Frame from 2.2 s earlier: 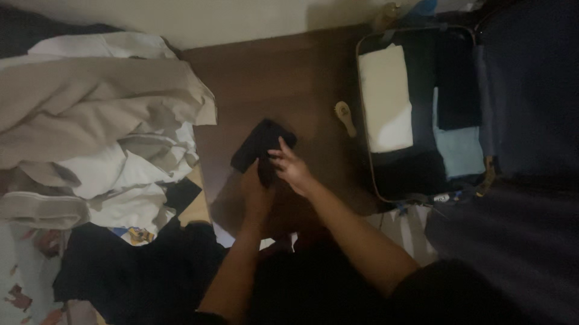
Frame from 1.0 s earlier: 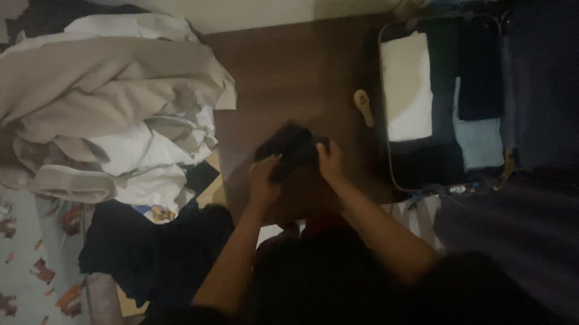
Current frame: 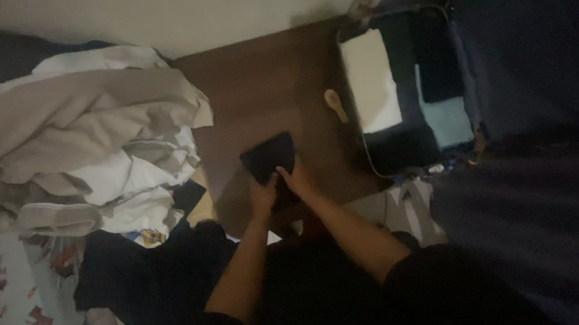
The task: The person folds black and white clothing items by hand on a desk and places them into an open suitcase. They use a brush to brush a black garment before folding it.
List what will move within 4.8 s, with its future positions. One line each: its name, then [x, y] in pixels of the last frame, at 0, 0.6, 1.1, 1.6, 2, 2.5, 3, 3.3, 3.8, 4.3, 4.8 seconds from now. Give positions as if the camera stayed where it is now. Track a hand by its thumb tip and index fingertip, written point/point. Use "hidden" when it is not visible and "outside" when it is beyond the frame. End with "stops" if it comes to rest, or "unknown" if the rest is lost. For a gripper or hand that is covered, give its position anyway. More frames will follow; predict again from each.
small folded black garment: [269, 158] [406, 79] [478, 40] [502, 28] [499, 20] [485, 29] [481, 34] [442, 67] [489, 107] stops
large black garment: [149, 274] [149, 274] [149, 274] [149, 274] [149, 274] [149, 274] [149, 274] [149, 274] [149, 274] outside outside
left hand: [275, 173]/[256, 167] [370, 96]/[347, 84] [429, 60]/[402, 49] [433, 71]/[425, 43] [432, 64]/[424, 40] [431, 73]/[422, 41] [422, 76]/[407, 41] [380, 139]/[363, 106] [152, 260]/[110, 283] [86, 315]/[97, 306] outside
right hand: [279, 166]/[294, 153] [385, 85]/[395, 74] [426, 58]/[435, 50] [423, 58]/[426, 35] [416, 61]/[418, 38] [417, 51]/[420, 31] [407, 49]/[417, 21] [392, 68]/[405, 32] [255, 171]/[248, 138] [178, 239]/[155, 208] [145, 258]/[120, 247]

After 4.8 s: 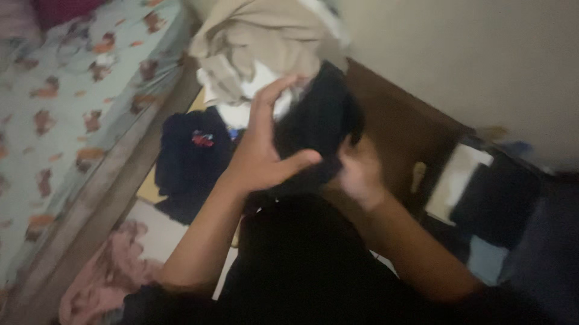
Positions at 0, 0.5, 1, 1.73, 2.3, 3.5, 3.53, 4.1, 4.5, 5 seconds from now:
large black garment: [312, 126] [388, 169] [410, 125] [365, 199] [366, 175] [374, 190] [368, 188] [350, 189] [363, 184] [393, 207]
left hand: [315, 157]/[287, 86] [413, 156]/[408, 138] [498, 73]/[484, 60] [360, 208]/[351, 213] [332, 141]/[329, 148] [305, 164]/[307, 162] [299, 173]/[303, 172] [314, 208]/[307, 190] [307, 154]/[308, 156] [356, 203]/[342, 201]
right hand: [334, 147]/[325, 131] [479, 185]/[493, 158] [520, 212]/[517, 188] [463, 208]/[448, 198] [489, 214]/[479, 212] [536, 216]/[522, 221] [526, 216]/[516, 220] [449, 230]/[451, 229] [512, 226]/[506, 223] outside/[573, 233]

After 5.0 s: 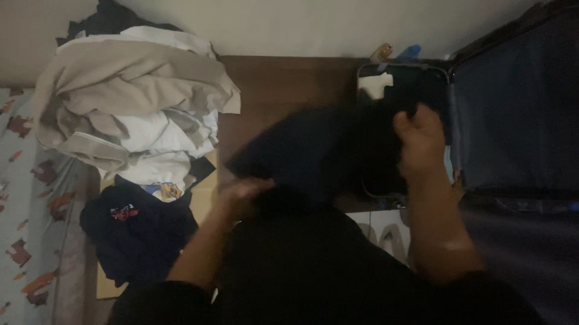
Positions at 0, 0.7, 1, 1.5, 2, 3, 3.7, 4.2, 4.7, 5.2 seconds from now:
large black garment: [321, 153] [297, 107] [288, 101] [303, 114] [311, 77] [241, 69] [254, 149] [267, 139] [281, 132] [280, 132]
left hand: [265, 176]/[259, 180] [132, 95]/[135, 92] [120, 87]/[118, 68] [148, 97]/[128, 70] [135, 46]/[127, 29] outside [296, 273]/[297, 238] [280, 215]/[268, 191] [271, 201]/[267, 185] [243, 93]/[235, 83]
right hand: [399, 111]/[393, 105] [457, 83]/[451, 86] [468, 72]/[462, 72] [498, 52]/[488, 60] [519, 31]/[511, 38] [466, 43]/[471, 26] [337, 29]/[340, 27] [304, 182]/[298, 156] [311, 196]/[316, 174] [284, 109]/[297, 93]

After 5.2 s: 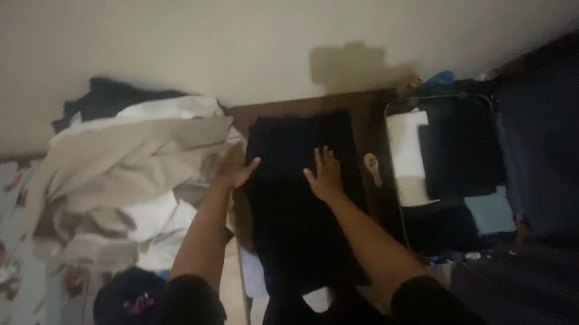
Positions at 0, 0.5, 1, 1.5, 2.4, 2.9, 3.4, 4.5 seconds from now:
large black garment: [303, 200] [302, 188] [306, 182] [300, 182] [305, 193] [305, 206] stops
left hand: [255, 160]/[244, 147] [291, 153]/[277, 127] [284, 137]/[271, 108] [290, 165]/[277, 141] [304, 266]/[287, 240] [297, 304]/[269, 276] [290, 304]/[283, 301] [298, 287]/[280, 276]
right hand: [305, 171]/[318, 149] [306, 153]/[319, 133] [314, 124]/[326, 102] [314, 146]/[324, 124] [345, 248]/[352, 226] [344, 299]/[348, 263] [331, 303]/[336, 303] [347, 281]/[353, 265]

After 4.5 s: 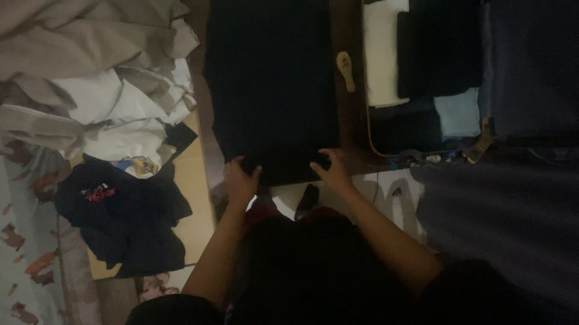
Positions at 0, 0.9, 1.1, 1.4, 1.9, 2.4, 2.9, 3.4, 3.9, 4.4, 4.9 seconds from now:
small wooden brush: [346, 70] [346, 70] [346, 70] [346, 70] [346, 70] [348, 70] [270, 104] [286, 36] [274, 23] [264, 49] [304, 39]
left hand: [260, 167]/[241, 156] [304, 167]/[291, 136] [292, 166]/[267, 135] [297, 184]/[285, 148] [287, 172]/[273, 140] [284, 164]/[278, 136] [277, 141]/[260, 112] [268, 111]/[255, 82] [246, 18]/outside [245, 18]/outside outside
right hand: [312, 163]/[321, 150] [296, 161]/[302, 136] [313, 157]/[325, 133] [300, 166]/[304, 141] [302, 168]/[308, 142] [333, 87]/[345, 60] [272, 97]/[279, 96] [285, 40]/[285, 40] [287, 19]/[289, 23] [288, 34]/[289, 47] [311, 58]/[310, 59]

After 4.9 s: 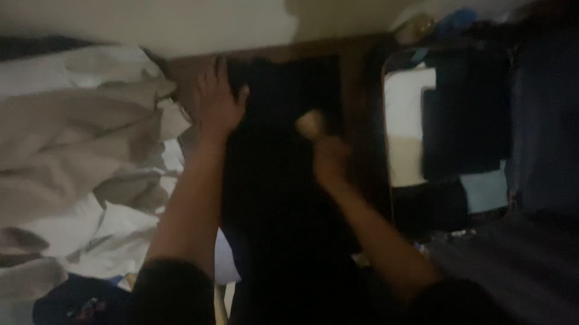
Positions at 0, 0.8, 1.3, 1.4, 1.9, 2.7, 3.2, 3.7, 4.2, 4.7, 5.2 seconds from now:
large black garment: [285, 162] [288, 166] [285, 161] [288, 162] [281, 147] [286, 171] [280, 162] [279, 154] [284, 154] [280, 149] [280, 149]
small wooden brush: [314, 129] [361, 118] stops
left hand: [248, 89]/[224, 62] [255, 104]/[258, 97] [255, 105]/[226, 80] [247, 98]/[224, 77] [222, 20]/[221, 4] [243, 132]/[241, 119] [206, 97]/[204, 93] [260, 124]/[249, 91] [280, 138]/[279, 130] [277, 138]/[276, 124] [272, 144]/[272, 125]
right hand: [322, 147]/[321, 146] [315, 87]/[325, 70] [272, 75]/[277, 59] [270, 64]/[274, 57] [286, 30]/[284, 18] [318, 142]/[314, 127] [311, 53]/[316, 62] [289, 93]/[291, 70] [295, 124]/[292, 103] [309, 113]/[309, 109] [315, 116]/[312, 106]

